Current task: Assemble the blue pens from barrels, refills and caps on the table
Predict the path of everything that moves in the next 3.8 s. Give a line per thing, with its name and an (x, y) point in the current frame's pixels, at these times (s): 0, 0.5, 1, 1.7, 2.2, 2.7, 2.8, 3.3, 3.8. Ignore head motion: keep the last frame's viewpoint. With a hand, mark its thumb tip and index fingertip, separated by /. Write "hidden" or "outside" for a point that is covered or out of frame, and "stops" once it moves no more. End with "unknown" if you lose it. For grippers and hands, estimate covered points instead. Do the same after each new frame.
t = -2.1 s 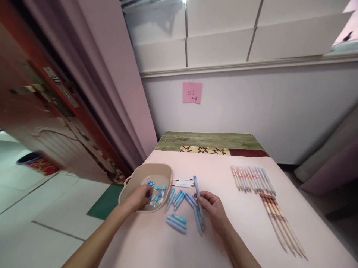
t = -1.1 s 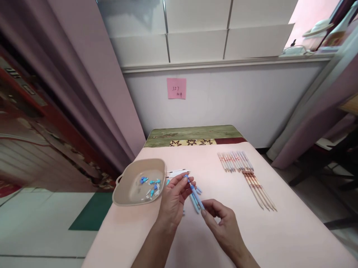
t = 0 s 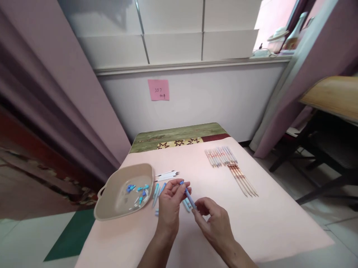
blue pen with darker blue top: (190, 199) (235, 175) (234, 175) (237, 183) stops
left hand: (187, 183)/(182, 182) (200, 200)/(196, 195) (204, 211)/(201, 209) (122, 191)/(119, 189) (121, 192)/(125, 188) (167, 171)/(169, 171) (169, 169)/(170, 169) (171, 168)/(173, 167) (178, 167)/(174, 167)
right hand: (197, 210)/(196, 210) (240, 185)/(239, 184) (239, 181)/(238, 181) (200, 171)/(199, 176) (193, 174)/(194, 178) (193, 169)/(194, 175) (194, 169)/(194, 175) (195, 167)/(194, 173) (188, 174)/(186, 177)

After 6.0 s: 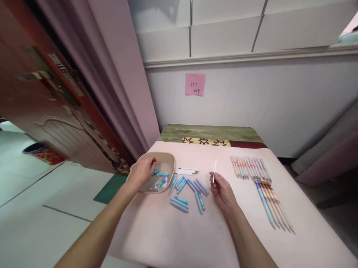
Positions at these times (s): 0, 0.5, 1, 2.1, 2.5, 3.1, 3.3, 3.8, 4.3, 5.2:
white pen refill: (214, 172) (217, 170) (218, 171) (222, 171) (217, 176) (199, 184) hidden hidden hidden hidden
pale blue lower pen barrel: hidden hidden hidden (203, 197) (205, 197) (200, 196) (196, 189) (202, 181) (207, 179) (210, 182)
left hand: (156, 165)/(157, 166) (182, 189)/(185, 191) (187, 181)/(191, 183) (205, 190)/(206, 188) (209, 199)/(209, 194) (203, 197)/(203, 192) (201, 192)/(197, 189) (182, 177)/(178, 174) unknown
right hand: (215, 174)/(212, 174) (217, 173)/(214, 171) (218, 172)/(216, 176) (221, 171)/(219, 171) (219, 172)/(218, 177) (220, 184)/(212, 181) (201, 194)/(201, 188) (202, 188)/(201, 184) (208, 185)/(207, 182) (209, 183)/(208, 178)

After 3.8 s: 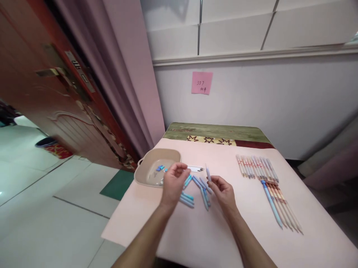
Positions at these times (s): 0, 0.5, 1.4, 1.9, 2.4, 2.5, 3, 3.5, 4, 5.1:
pale blue lower pen barrel: (209, 176) (213, 175) (216, 178) (179, 198) (149, 201) (149, 200) (148, 201) (139, 200) (120, 192) (150, 186)
turquoise upper pen barrel: hidden hidden hidden hidden (185, 185) (184, 186) (187, 183) (156, 187) (137, 182) (165, 176)
right hand: (208, 183)/(207, 179) (214, 180)/(213, 178) (215, 179)/(214, 174) (181, 211)/(182, 211) (188, 182)/(187, 182) (187, 183)/(188, 183) (190, 185)/(187, 185) (157, 192)/(155, 190) (161, 174)/(161, 175) (172, 164)/(172, 164)

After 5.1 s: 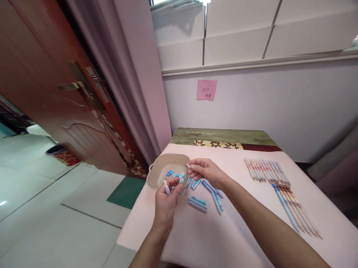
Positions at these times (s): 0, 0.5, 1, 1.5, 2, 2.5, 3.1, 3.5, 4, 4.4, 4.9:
pale blue lower pen barrel: (167, 189) (200, 187) (212, 193) (202, 190) (217, 196) (223, 191) (219, 195) (213, 185) (212, 180) stops
turquoise upper pen barrel: (181, 179) (213, 182) (227, 192) (219, 185) (237, 192) (244, 185) (241, 188) (243, 191) (240, 194) stops
small white pen insert: (188, 165) (231, 178) hidden hidden hidden hidden hidden hidden hidden hidden hidden
left hand: (183, 183)/(179, 179) (218, 184)/(213, 181) (230, 194)/(227, 191) (225, 188)/(218, 184) (221, 188)/(221, 189) (226, 194)/(226, 194) (226, 196)/(227, 197) (222, 187)/(216, 184) (220, 179)/(220, 180) (223, 182)/(220, 181) (223, 181)/(220, 180)
right hand: (188, 167)/(188, 168) (231, 176)/(229, 175) (238, 189)/(231, 190) (232, 193)/(233, 189) (239, 194)/(237, 191) (247, 184)/(243, 185) (243, 187)/(240, 187) (244, 191)/(242, 191) (238, 196)/(239, 193) stops

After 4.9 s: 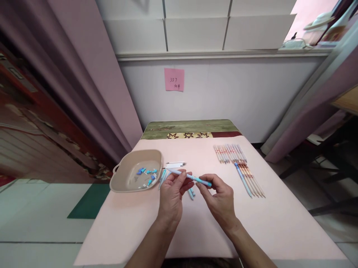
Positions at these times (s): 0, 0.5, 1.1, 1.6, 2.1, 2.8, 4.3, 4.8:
pale blue lower pen barrel: (177, 173) (175, 172) (174, 173) (175, 174) (177, 177) (182, 183) (191, 188) (194, 174)
turquoise upper pen barrel: (202, 182) (198, 178) (196, 181) (198, 182) (192, 183) (202, 179) (186, 175) (194, 158)
left hand: (186, 172)/(185, 172) (183, 171)/(182, 171) (184, 173)/(183, 173) (187, 175)/(186, 174) (187, 178)/(186, 177) (186, 179)/(185, 178) (187, 183)/(183, 179) (130, 173)/(131, 172)
right hand: (199, 183)/(200, 181) (193, 179)/(194, 178) (190, 181)/(192, 180) (191, 182)/(193, 182) (192, 181)/(192, 191) (188, 184)/(192, 175) (190, 186)/(189, 190) (195, 165)/(191, 166)

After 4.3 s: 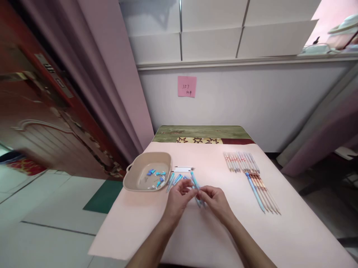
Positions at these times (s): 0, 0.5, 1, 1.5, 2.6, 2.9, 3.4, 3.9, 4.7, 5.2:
pale blue lower pen barrel: (199, 194) (203, 179) (201, 182) (201, 182) (201, 182) (202, 182) (201, 182) (193, 189) (196, 193) (215, 195)
turquoise upper pen barrel: (194, 179) (202, 163) (198, 165) (197, 166) (198, 167) (197, 167) (198, 167) (184, 178) (187, 181) (209, 183)
small turquoise pen cap: hidden hidden hidden hidden hidden hidden hidden (173, 168) (182, 171) (204, 174)
left hand: (195, 188)/(191, 183) (141, 172)/(143, 172) (147, 173)/(150, 172) (149, 175)/(151, 175) (147, 180)/(148, 178) (157, 181)/(156, 180) (155, 183)/(156, 181) (173, 167)/(172, 165) (182, 171)/(181, 169) (210, 176)/(205, 173)
right hand: (199, 192)/(197, 196) (204, 171)/(200, 171) (201, 174)/(197, 174) (201, 174)/(196, 175) (201, 175)/(197, 176) (201, 174)/(197, 176) (201, 175)/(197, 175) (191, 189)/(189, 189) (195, 195)/(193, 192) (215, 197)/(216, 198)

